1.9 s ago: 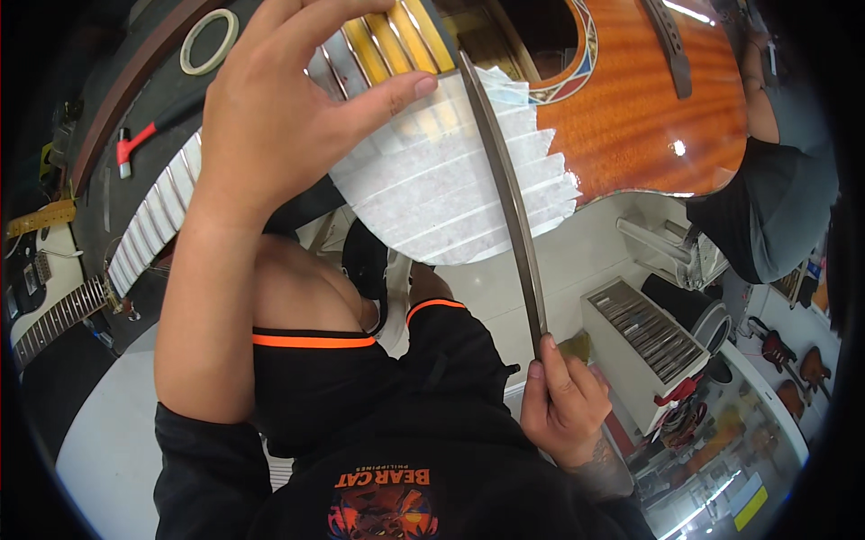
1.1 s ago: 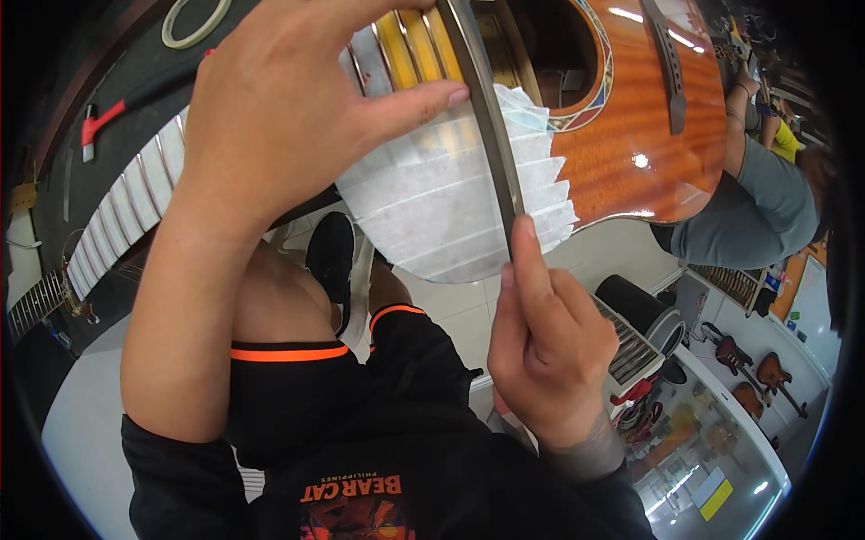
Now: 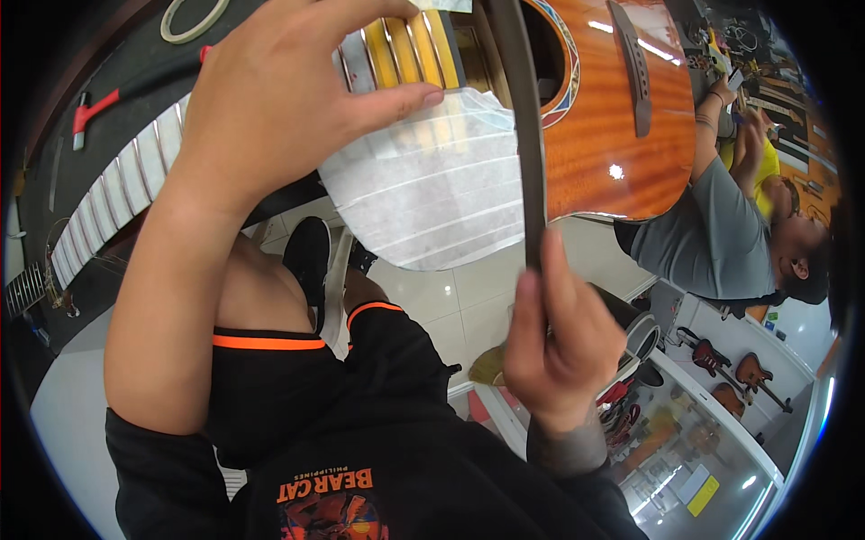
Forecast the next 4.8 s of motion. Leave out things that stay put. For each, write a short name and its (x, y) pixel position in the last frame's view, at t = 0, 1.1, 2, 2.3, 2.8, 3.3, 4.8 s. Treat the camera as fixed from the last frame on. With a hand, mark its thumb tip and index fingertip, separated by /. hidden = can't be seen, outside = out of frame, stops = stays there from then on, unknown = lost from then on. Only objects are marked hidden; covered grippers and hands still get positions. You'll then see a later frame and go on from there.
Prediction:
long metal file with wooden handle: (531, 155) (476, 220) (462, 209) (456, 202) (501, 218) (466, 233) (445, 231)
left hand: (429, 102)/(394, 19) (412, 102)/(386, 18) (422, 109)/(400, 24) (403, 95)/(405, 13) (404, 96)/(404, 13) (408, 100)/(407, 16) (402, 104)/(403, 19)
right hand: (521, 276)/(542, 219) (481, 339)/(491, 305) (483, 333)/(485, 298) (478, 340)/(485, 302) (503, 350)/(515, 319) (490, 369)/(498, 337) (463, 382)/(475, 345)

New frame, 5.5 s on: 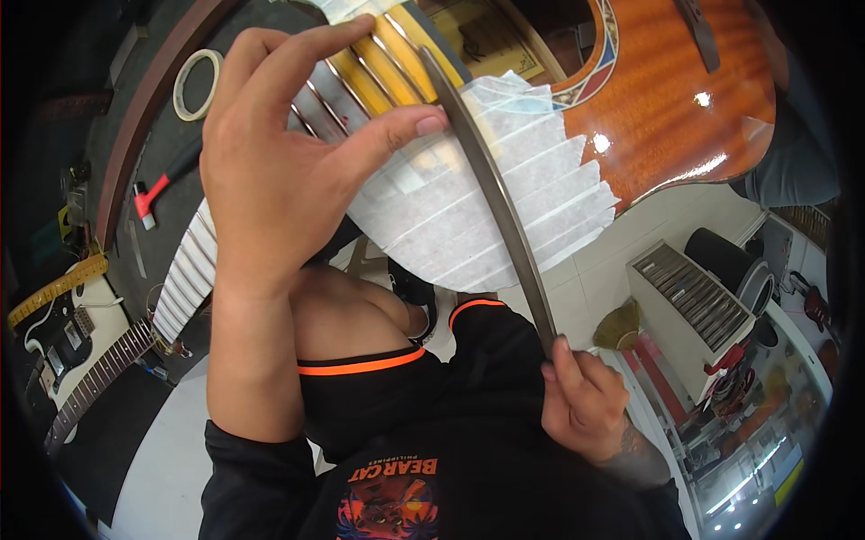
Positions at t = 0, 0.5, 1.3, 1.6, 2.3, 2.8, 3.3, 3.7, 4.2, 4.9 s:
long metal file with wooden handle: (507, 216) (505, 221) (466, 192) (447, 139) (509, 234) (470, 145) (530, 214) (526, 158) (554, 132) (599, 179)
left hand: (410, 122)/(358, 29) (401, 123)/(355, 30) (389, 125)/(345, 28) (392, 121)/(345, 27) (418, 128)/(371, 33) (422, 133)/(362, 30) (420, 135)/(359, 34) (433, 135)/(374, 28) (436, 144)/(373, 42) (444, 133)/(362, 34)
right hand: (545, 362)/(550, 324) (553, 360)/(556, 317) (537, 335)/(539, 283) (532, 287)/(524, 219) (539, 391)/(546, 357) (515, 297)/(501, 227) (566, 375)/(567, 333) (578, 307)/(565, 246) (586, 290)/(573, 222) (585, 354)/(588, 303)

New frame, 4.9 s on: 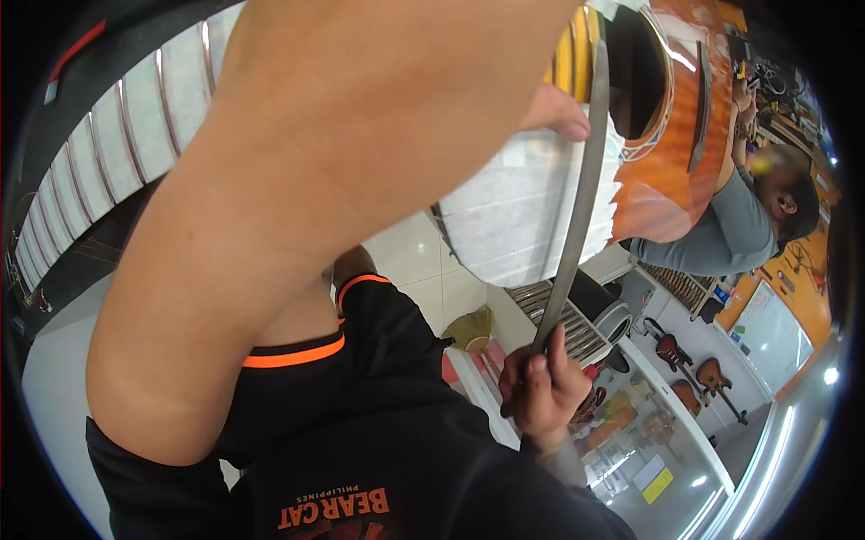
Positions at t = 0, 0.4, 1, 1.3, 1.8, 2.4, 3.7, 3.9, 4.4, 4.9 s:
long metal file with wooden handle: (584, 209) (627, 191) (500, 224) (501, 221) (509, 214) (517, 180) (482, 159) (497, 183) (500, 152) (496, 211)
left hand: (528, 122)/outside (527, 116)/outside (504, 97)/outside (525, 119)/(541, 1) (509, 98)/outside (499, 94)/outside (477, 111)/outside (482, 120)/outside (484, 115)/outside (483, 94)/outside
right hand: (531, 353)/(550, 308) (592, 316)/(602, 255) (503, 371)/(524, 346) (497, 368)/(517, 341) (508, 359)/(527, 330) (510, 325)/(534, 281) (497, 337)/(524, 294) (499, 345)/(524, 303) (500, 319)/(533, 267) (502, 365)/(527, 334)

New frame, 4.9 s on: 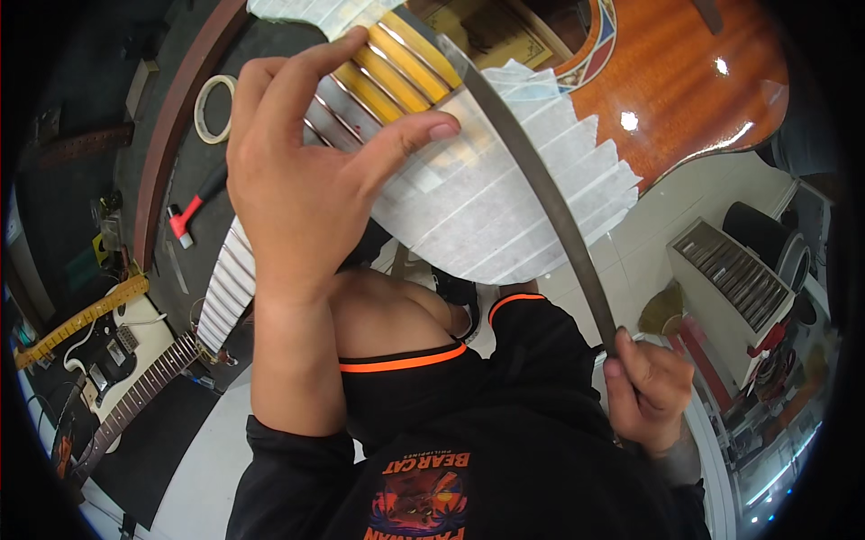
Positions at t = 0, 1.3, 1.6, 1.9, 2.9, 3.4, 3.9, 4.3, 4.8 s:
long metal file with wooden handle: (551, 200) (472, 134) (498, 161) (497, 178) (513, 189) (574, 199) (519, 218) (486, 165) (514, 142)
left hand: (428, 127)/(356, 38) (425, 132)/(353, 43) (425, 129)/(359, 40) (417, 126)/(353, 41) (421, 124)/(359, 38) (421, 125)/(356, 40) (423, 128)/(354, 42) (415, 124)/(349, 40) (409, 119)/(344, 39)
right hand: (608, 359)/(610, 324) (561, 299)/(544, 240) (568, 325)/(562, 278) (569, 343)/(564, 298) (583, 349)/(577, 307) (600, 364)/(610, 331) (578, 366)/(577, 335) (566, 331)/(558, 283) (572, 294)/(566, 231)

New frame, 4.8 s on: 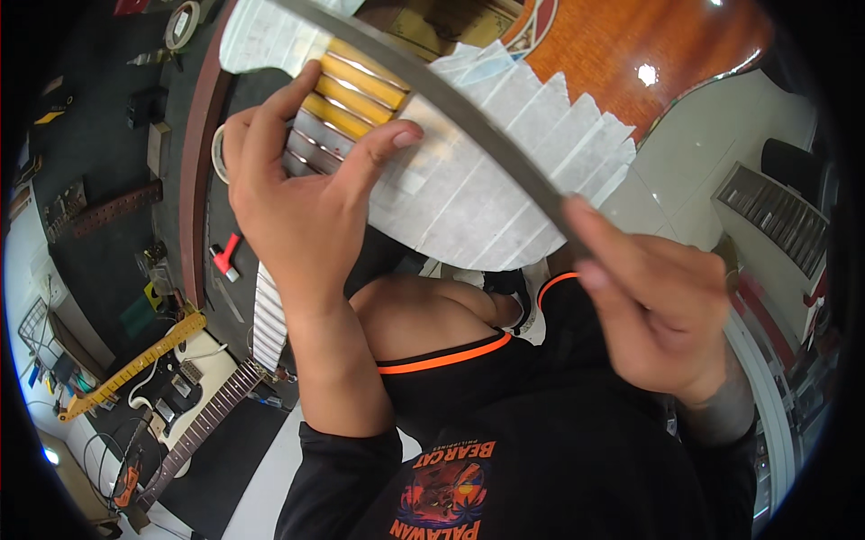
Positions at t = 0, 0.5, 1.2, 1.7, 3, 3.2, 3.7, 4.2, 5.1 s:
long metal file with wooden handle: (473, 124) (687, 248) (687, 318) (558, 346) (316, 241) (351, 257) stops
left hand: (400, 124)/(317, 67) (390, 83)/(296, 61) (473, 339)/(452, 319) (431, 339)/(419, 334) (387, 329)/(384, 320) (405, 329)/(398, 318) (451, 327)/(433, 307) (471, 303)/(458, 295) (566, 273)/(553, 278)
right hand: (596, 268)/(570, 202) (683, 353)/(696, 311) (708, 335)/(712, 310) (630, 316)/(612, 286) (400, 231)/(394, 210) (522, 238)/(525, 207) (691, 240)/(690, 229) (700, 204)/(696, 201) unknown

